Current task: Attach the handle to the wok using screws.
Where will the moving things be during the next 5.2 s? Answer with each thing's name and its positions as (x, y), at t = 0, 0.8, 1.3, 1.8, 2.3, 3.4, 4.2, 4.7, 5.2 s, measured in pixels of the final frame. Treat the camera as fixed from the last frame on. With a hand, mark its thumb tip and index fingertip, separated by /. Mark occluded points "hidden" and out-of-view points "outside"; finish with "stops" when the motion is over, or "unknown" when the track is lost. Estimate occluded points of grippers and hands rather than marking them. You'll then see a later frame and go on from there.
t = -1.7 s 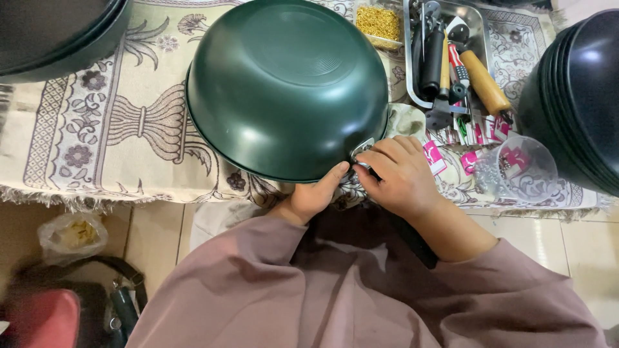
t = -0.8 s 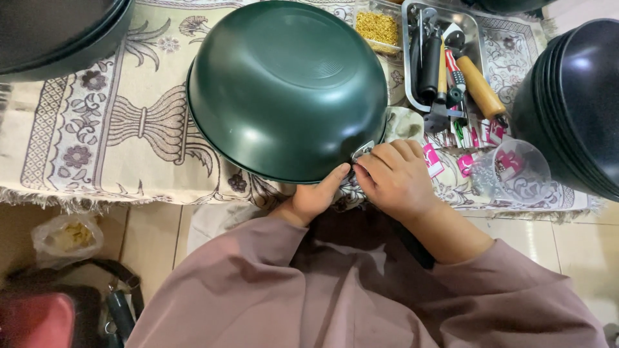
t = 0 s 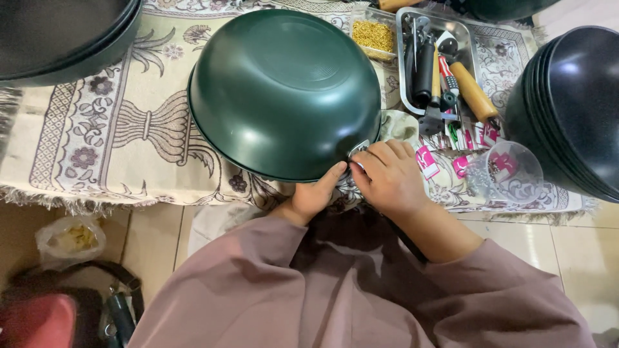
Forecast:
dark green wok: (284, 95) (284, 94) (281, 93) (269, 94) (271, 95) (278, 98) (275, 104) (270, 97) (264, 94)
black wok handle with metal bracket: (400, 232) (399, 232) (394, 227) (360, 216) (354, 217) (345, 218) stops
left hand: (341, 160)/(337, 140) (339, 159)/(332, 141) (336, 159)/(331, 140) (311, 161)/(298, 140) (306, 178)/(309, 164) (310, 175)/(314, 170) (315, 175)/(314, 174) (308, 178)/(312, 173) (307, 178)/(309, 171)
right hand: (354, 160)/(357, 160) (354, 157)/(356, 160) (348, 159)/(351, 158) (378, 220)/(373, 182) (362, 241)/(358, 197) (357, 244)/(351, 217) (352, 176)/(351, 164) (345, 170)/(342, 160) (345, 173)/(344, 164)

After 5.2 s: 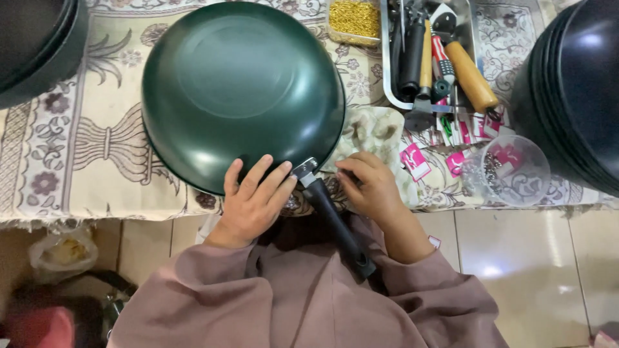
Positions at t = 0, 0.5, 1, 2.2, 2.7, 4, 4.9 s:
dark green wok: (243, 98) (256, 94) (260, 90) (270, 85) (265, 86) (263, 84) (260, 84)
right hand: (339, 173)/(337, 164) (478, 179)/(478, 168) (513, 170)/(504, 159) (503, 170)/(488, 158) (492, 171)/(484, 161) (495, 163)/(488, 164) (493, 163)/(490, 163)

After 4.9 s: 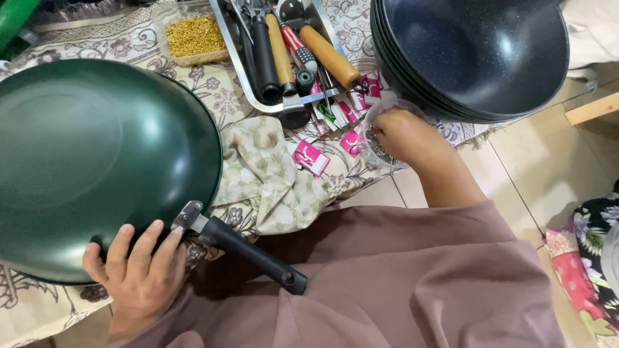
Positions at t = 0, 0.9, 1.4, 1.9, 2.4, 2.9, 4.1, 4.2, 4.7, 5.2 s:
dark green wok: (90, 169) (93, 161) (94, 166) (95, 162) (93, 165) (89, 167) (63, 182) (64, 182) (59, 183) (45, 198)
small silver screws: hidden hidden hidden hidden hidden hidden hidden hidden (359, 130) (256, 189)
left hand: (182, 240)/(177, 233) (176, 232)/(177, 229) (177, 234)/(177, 231) (178, 231)/(179, 228) (173, 230)/(175, 228) (173, 232)/(172, 227) (171, 239)/(164, 233) (170, 240)/(166, 235) (149, 237)/(158, 233) (137, 237)/(140, 234)
right hand: (384, 135)/(384, 135) (382, 137)/(379, 129) (382, 140)/(380, 135) (392, 131)/(374, 124) (379, 136)/(363, 132) (374, 130)/(373, 128) (372, 131)/(374, 132) (374, 137)/(375, 138) (365, 133)/(366, 126) (260, 194)/(253, 184)

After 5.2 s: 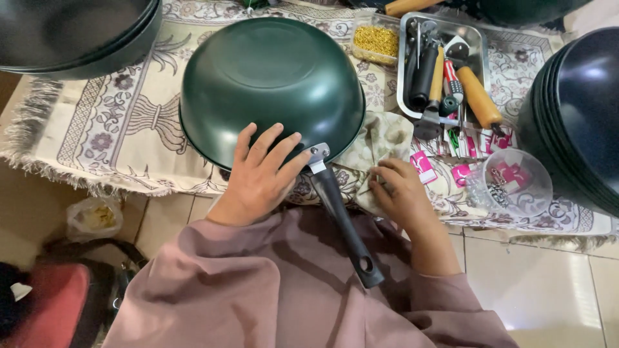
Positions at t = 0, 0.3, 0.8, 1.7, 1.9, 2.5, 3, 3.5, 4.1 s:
dark green wok: (273, 97) (272, 101) (275, 104) (276, 102) (275, 101) (277, 102) (278, 105) (280, 105) (285, 102)
black wok handle with metal bracket: (344, 221) (344, 221) (344, 221) (344, 221) (344, 221) (344, 221) (344, 221) (344, 221) (358, 227)
small silver screws: (373, 176) (373, 171) (339, 163) (337, 167) (336, 167) (359, 160) (345, 177) (349, 179) hidden
left hand: (297, 156)/(308, 152) (303, 160)/(311, 157) (310, 163)/(318, 160) (313, 167)/(322, 165) (311, 165)/(319, 163) (314, 164)/(322, 163) (311, 166)/(326, 165) (313, 166)/(326, 166) (321, 233)/(311, 233)
right hand: (373, 182)/(373, 170) (375, 172)/(373, 163) (340, 161)/(343, 160) (340, 167)/(342, 166) (337, 167)/(340, 165) (338, 165)/(337, 164) (348, 165)/(347, 163) (354, 170)/(356, 166) (342, 200)/(361, 198)

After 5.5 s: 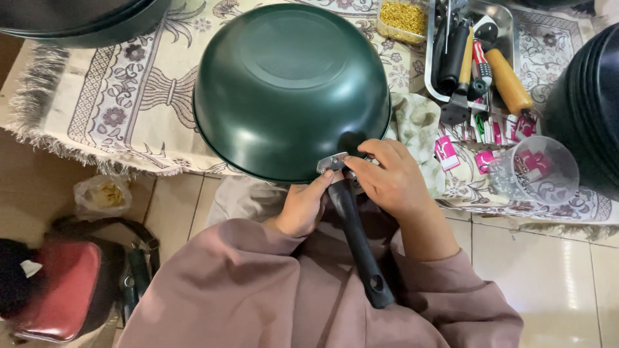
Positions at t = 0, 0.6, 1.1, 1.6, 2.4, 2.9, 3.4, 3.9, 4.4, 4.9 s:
black wok handle with metal bracket: (356, 237) (355, 238) (357, 239) (358, 237) (375, 241) (378, 235) (380, 233) (386, 230) (379, 230) (374, 232)
left hand: (334, 167)/(337, 157) (333, 165)/(338, 155) (332, 170)/(339, 162) (337, 170)/(341, 159) (342, 168)/(342, 151) (349, 167)/(347, 150) (343, 156)/(341, 146) (341, 162)/(343, 142) stops
right hand: (358, 158)/(347, 159) (350, 161)/(349, 164) (349, 170)/(348, 165) (350, 164)/(350, 167) (362, 159)/(359, 161) (361, 160)/(361, 156) (365, 159)/(364, 156) (368, 156)/(369, 156) (368, 162)/(371, 162) (367, 161)/(368, 161)

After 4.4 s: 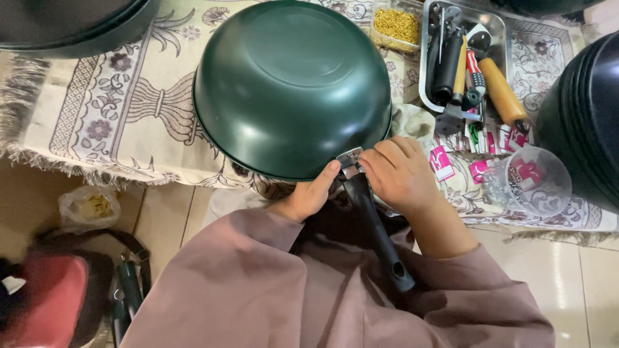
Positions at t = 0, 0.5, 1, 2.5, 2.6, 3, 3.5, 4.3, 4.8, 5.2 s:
small silver screws: hidden hidden hidden (366, 171) (367, 167) hidden hidden hidden (379, 175) (379, 163)
left hand: (337, 159)/(337, 135) (336, 161)/(338, 140) (336, 161)/(338, 140) (339, 159)/(341, 140) (339, 157)/(342, 140) (338, 160)/(340, 142) (335, 162)/(336, 143) (337, 166)/(338, 145) stops
right hand: (363, 160)/(366, 160) (363, 159)/(364, 160) (362, 159)/(364, 159) (353, 156)/(355, 157) (353, 156)/(356, 156) (352, 157)/(353, 160) (371, 157)/(371, 156) (364, 162)/(368, 165) (364, 162)/(367, 164) (359, 162)/(357, 165)

